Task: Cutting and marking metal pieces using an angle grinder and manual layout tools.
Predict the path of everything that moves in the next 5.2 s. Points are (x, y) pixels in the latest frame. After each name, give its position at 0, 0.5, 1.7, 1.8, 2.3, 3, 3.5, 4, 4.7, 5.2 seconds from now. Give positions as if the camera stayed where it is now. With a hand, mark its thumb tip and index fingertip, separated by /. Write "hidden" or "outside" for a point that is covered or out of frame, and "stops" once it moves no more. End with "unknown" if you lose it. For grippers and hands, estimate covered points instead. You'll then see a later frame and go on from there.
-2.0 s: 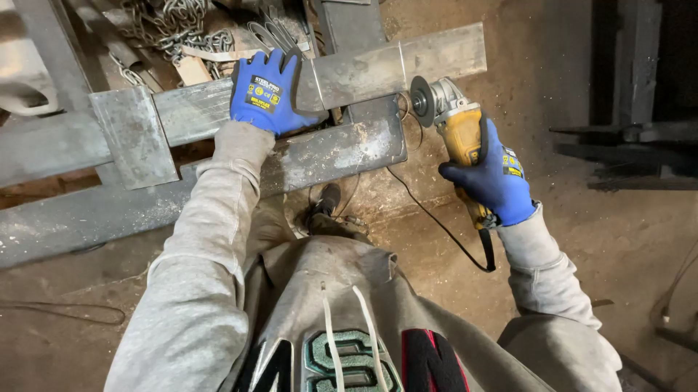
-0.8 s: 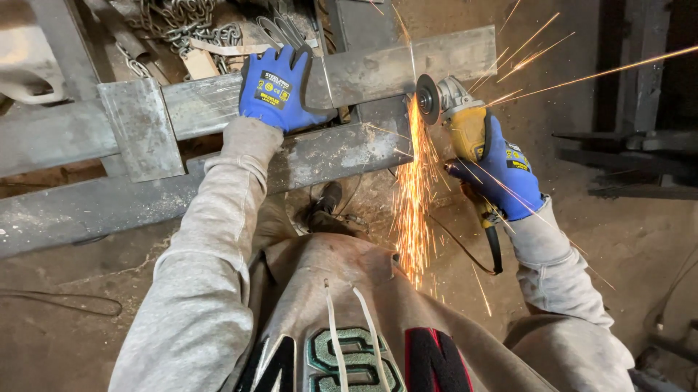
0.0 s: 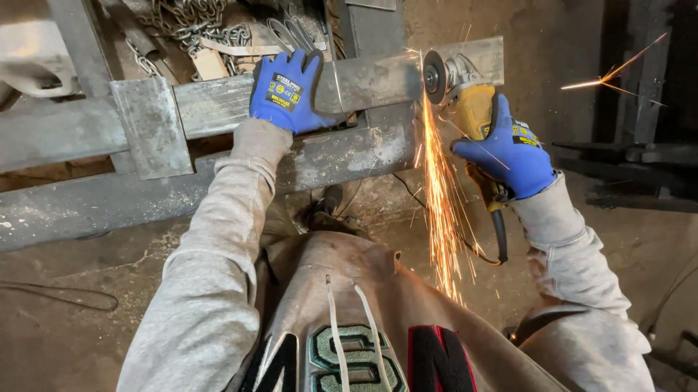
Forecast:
yellow angle grinder: (474, 115) (473, 96) (476, 98) (475, 105) (473, 129) (476, 100) (477, 84) (477, 86) (472, 123) (475, 127)
right hand: (459, 151)/(507, 97) (458, 129)/(508, 73) (460, 133)/(501, 78) (462, 141)/(503, 83) (460, 164)/(496, 114) (459, 137)/(504, 80) (460, 123)/(504, 60) (457, 123)/(505, 67) (465, 164)/(494, 112) (460, 162)/(500, 112)

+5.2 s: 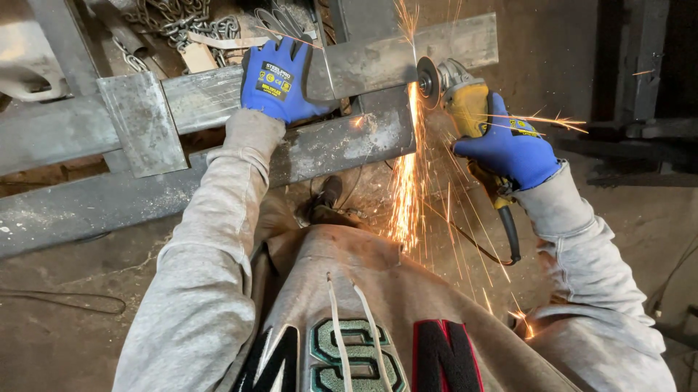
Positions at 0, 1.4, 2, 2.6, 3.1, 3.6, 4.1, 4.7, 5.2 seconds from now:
yellow angle grinder: (470, 113) (472, 67) (472, 80) (471, 112) (473, 98) (474, 74) (474, 69) (478, 70) (470, 101)
left hand: (271, 125)/(269, 125) (269, 140)/(275, 136) (274, 130)/(276, 130) (271, 128)/(273, 128) (272, 129)/(273, 127) (280, 132)/(280, 134) (273, 143)/(276, 137) (280, 132)/(284, 135) (273, 126)/(273, 129)
right hand: (456, 149)/(496, 96) (454, 108)/(501, 47) (455, 119)/(491, 64) (461, 149)/(502, 95) (461, 136)/(506, 77) (459, 112)/(504, 54) (461, 113)/(496, 49) (464, 108)/(501, 49) (458, 140)/(497, 87)

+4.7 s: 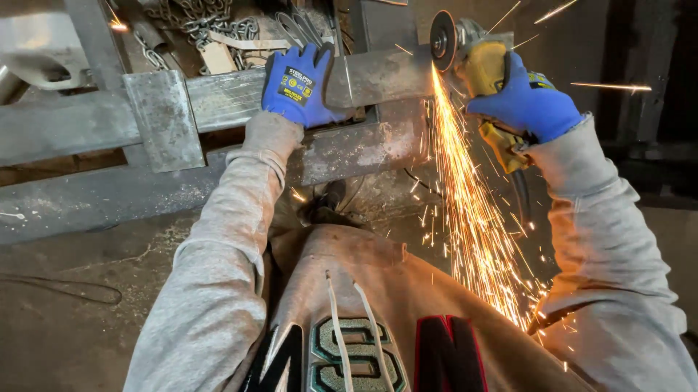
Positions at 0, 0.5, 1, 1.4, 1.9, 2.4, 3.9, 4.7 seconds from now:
yellow angle grinder: (484, 74) (476, 105) (478, 96) (476, 75) (475, 80) (475, 100) (477, 89) (477, 104)
right hand: (470, 110)/(507, 54) (464, 142)/(503, 91) (464, 133)/(504, 82) (462, 113)/(502, 56) (479, 130)/(472, 89) (464, 139)/(503, 88) (462, 128)/(503, 73) (465, 141)/(502, 94)

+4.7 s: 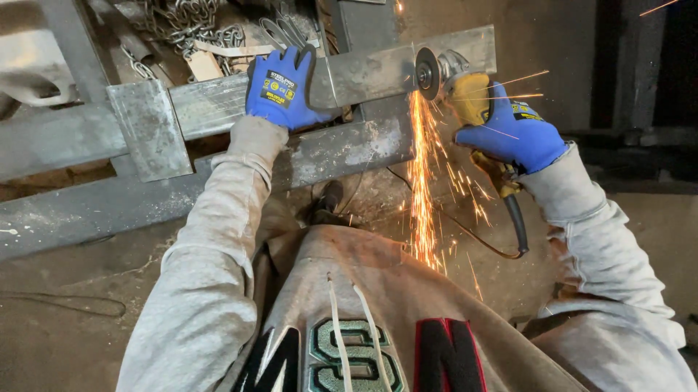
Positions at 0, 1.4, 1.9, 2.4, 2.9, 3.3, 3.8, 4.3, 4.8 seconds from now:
yellow angle grinder: (470, 102) (467, 98) (467, 76) (466, 73) (468, 90) (469, 88) (469, 72) (467, 98) (465, 83)
right hand: (459, 139)/(495, 92) (456, 137)/(498, 86) (453, 112)/(479, 60) (455, 115)/(496, 54) (455, 130)/(498, 75) (456, 127)/(499, 75) (452, 110)/(482, 61) (454, 135)/(490, 82) (453, 120)/(496, 65)

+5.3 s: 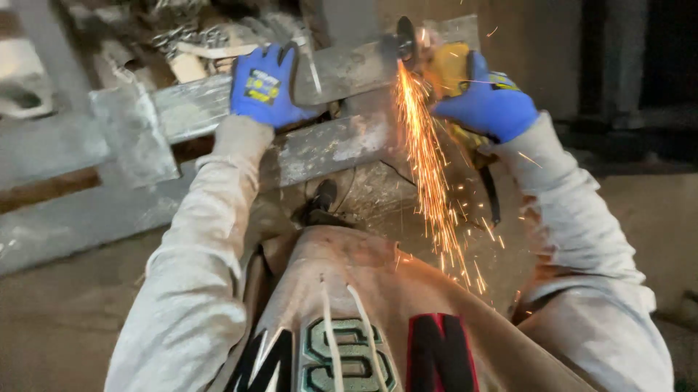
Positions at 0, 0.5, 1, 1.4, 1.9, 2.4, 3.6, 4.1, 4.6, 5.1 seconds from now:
yellow angle grinder: (449, 73) (447, 136) (454, 116) (450, 116) (456, 112) (449, 118) (444, 101) (447, 75) (440, 85) (444, 91)
left hand: (267, 129)/(264, 129) (304, 117)/(276, 54) (304, 117)/(274, 53) (308, 121)/(277, 51) (259, 138)/(258, 141) (260, 137)/(257, 143) (266, 142)/(264, 136) (317, 126)/(293, 55) (269, 142)/(264, 133) (264, 142)/(262, 138)
right hand: (436, 112)/(474, 53) (431, 154)/(448, 115) (457, 130)/(446, 119) (448, 146)/(433, 119) (445, 146)/(475, 92) (439, 150)/(463, 99) (435, 138)/(473, 81) (435, 109)/(457, 55) (431, 124)/(469, 65) (435, 129)/(469, 74)

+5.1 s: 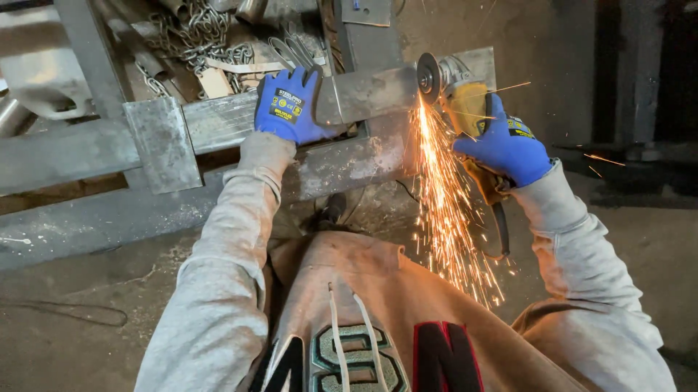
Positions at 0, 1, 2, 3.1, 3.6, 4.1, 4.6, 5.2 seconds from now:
yellow angle grinder: (469, 111) (475, 149) (472, 128) (484, 141) (408, 123) (298, 84) (297, 71) (297, 73)
short flat steel piece: (469, 66) (469, 66) (469, 66) (469, 66) (469, 66) (469, 66) (490, 57) (480, 66)
left hand: (285, 148)/(283, 144) (309, 134)/(294, 103) (280, 152)/(282, 150) (282, 145)/(280, 147) (359, 143)/(335, 105) (316, 112)/(312, 99) (310, 95)/(302, 84) (311, 94)/(299, 82)
right hand: (458, 148)/(495, 96) (464, 184)/(487, 136) (463, 163)/(494, 112) (477, 163)/(482, 134) (424, 137)/(403, 136) (472, 94)/(452, 94) (447, 52)/(482, 42) (455, 55)/(473, 40)

